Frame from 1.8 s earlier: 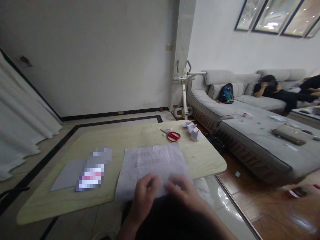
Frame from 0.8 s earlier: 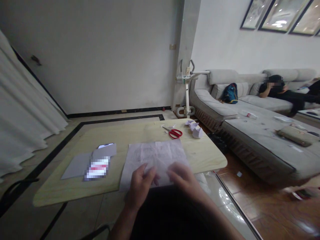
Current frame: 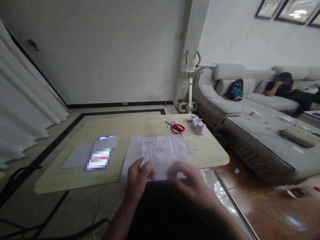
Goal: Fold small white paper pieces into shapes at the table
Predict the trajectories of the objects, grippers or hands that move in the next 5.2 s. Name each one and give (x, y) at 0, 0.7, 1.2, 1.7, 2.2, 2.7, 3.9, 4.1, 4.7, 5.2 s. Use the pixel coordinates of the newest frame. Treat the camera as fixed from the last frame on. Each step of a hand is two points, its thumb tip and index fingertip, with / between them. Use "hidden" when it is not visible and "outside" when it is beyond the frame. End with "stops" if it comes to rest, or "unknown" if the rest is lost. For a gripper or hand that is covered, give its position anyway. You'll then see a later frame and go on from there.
small folded white paper: (154, 164) (167, 169) (168, 169) (168, 170) (168, 170) (168, 171) stops
left hand: (153, 160)/(151, 169) (161, 165)/(160, 166) (163, 167)/(163, 172) (163, 168)/(163, 175) (164, 168)/(163, 177) (166, 170)/(165, 179) (164, 169)/(165, 178) (163, 169)/(164, 177) (166, 170)/(167, 179) (165, 172)/(166, 176)
right hand: (171, 180)/(169, 180) (170, 176)/(165, 164) (171, 177)/(165, 163) (172, 178)/(165, 165) (171, 179)/(164, 166) (171, 181)/(164, 166) (169, 183)/(166, 168) (172, 180)/(166, 170) (176, 181)/(166, 168) (174, 180)/(167, 174)

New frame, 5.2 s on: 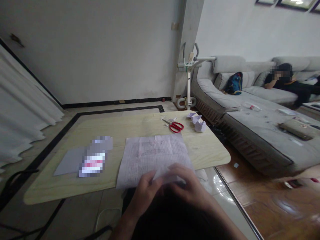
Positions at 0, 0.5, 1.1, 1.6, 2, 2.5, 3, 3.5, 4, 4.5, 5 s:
left hand: (163, 176)/(164, 180) (163, 177)/(163, 182) (161, 176)/(163, 183) (162, 173)/(162, 182) (163, 175)/(162, 186) (170, 182)/(165, 188) (168, 177)/(164, 189) (166, 177)/(163, 190) (167, 177)/(166, 185) (169, 179)/(167, 185) (163, 175)/(163, 187)
right hand: (172, 185)/(165, 179) (171, 185)/(164, 182) (173, 183)/(167, 181) (173, 178)/(171, 180) (175, 172)/(173, 174) (174, 170)/(173, 166) (170, 176)/(168, 168) (170, 179)/(170, 177) (170, 174)/(170, 177) (170, 174)/(175, 180) (170, 175)/(169, 170)

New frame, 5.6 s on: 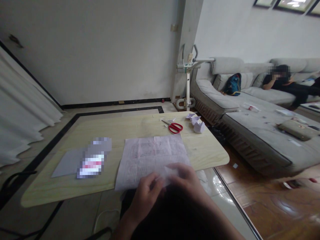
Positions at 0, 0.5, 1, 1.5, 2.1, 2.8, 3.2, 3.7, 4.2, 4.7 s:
small folded white paper: (167, 175) (165, 174) (162, 177) (161, 178) (162, 179) (164, 178) (163, 177) (165, 179) (165, 184) (164, 182)
left hand: (164, 177)/(163, 186) (164, 177)/(163, 184) (165, 178)/(164, 181) (162, 177)/(161, 180) (158, 171)/(158, 184) (158, 173)/(161, 189) (161, 176)/(160, 188) (161, 177)/(159, 189) (165, 181)/(163, 184) (164, 177)/(161, 178)
right hand: (168, 176)/(166, 168) (167, 175)/(169, 177) (168, 173)/(172, 183) (168, 179)/(172, 185) (167, 177)/(173, 189) (167, 182)/(174, 189) (168, 180)/(175, 189) (168, 180)/(170, 185) (169, 175)/(170, 180) (168, 174)/(169, 179)

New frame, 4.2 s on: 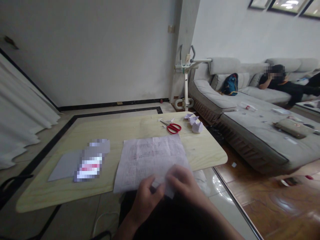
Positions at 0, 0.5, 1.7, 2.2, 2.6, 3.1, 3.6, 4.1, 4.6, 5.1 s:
small folded white paper: (164, 185) (163, 183) (159, 179) (159, 178) (161, 177) (167, 175) (168, 175) (164, 177) stops
left hand: (164, 182)/(162, 185) (162, 178)/(160, 179) (156, 174)/(154, 176) (153, 172)/(156, 187) (154, 173)/(159, 185) (162, 183)/(167, 172) (163, 182)/(165, 170) (163, 181)/(166, 175) (164, 180)/(165, 178) (162, 177)/(165, 178)

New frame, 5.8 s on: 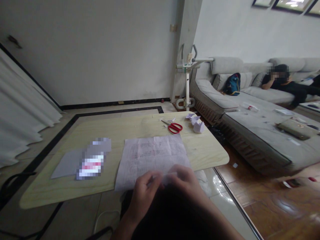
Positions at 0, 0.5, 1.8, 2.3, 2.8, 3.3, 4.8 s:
left hand: (161, 175)/(163, 177) (161, 174)/(164, 180) (163, 180)/(165, 185) stops
right hand: (169, 176)/(169, 181) (168, 175)/(169, 180) (168, 180)/(166, 183) (171, 178)/(170, 181) (168, 178)/(168, 181) (171, 172)/(173, 175) (169, 175)/(171, 182)

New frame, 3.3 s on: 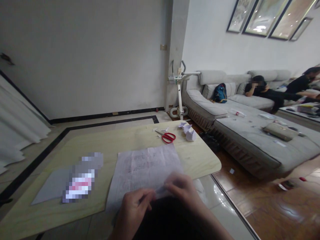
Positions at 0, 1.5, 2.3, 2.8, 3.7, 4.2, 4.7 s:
small folded white paper: (161, 193) (161, 194) (161, 189) (156, 184) (160, 187) (162, 189) (162, 186)
left hand: (154, 191)/(156, 198) (156, 193)/(157, 200) (155, 190)/(157, 199) (151, 183)/(151, 193) (157, 189)/(159, 191) (157, 190)/(158, 192) (159, 188)/(163, 195)
right hand: (165, 184)/(167, 188) (163, 187)/(165, 195) (166, 181)/(170, 193) (161, 196)/(161, 173) (163, 192)/(161, 181) (164, 192)/(161, 182) (164, 189)/(161, 183)

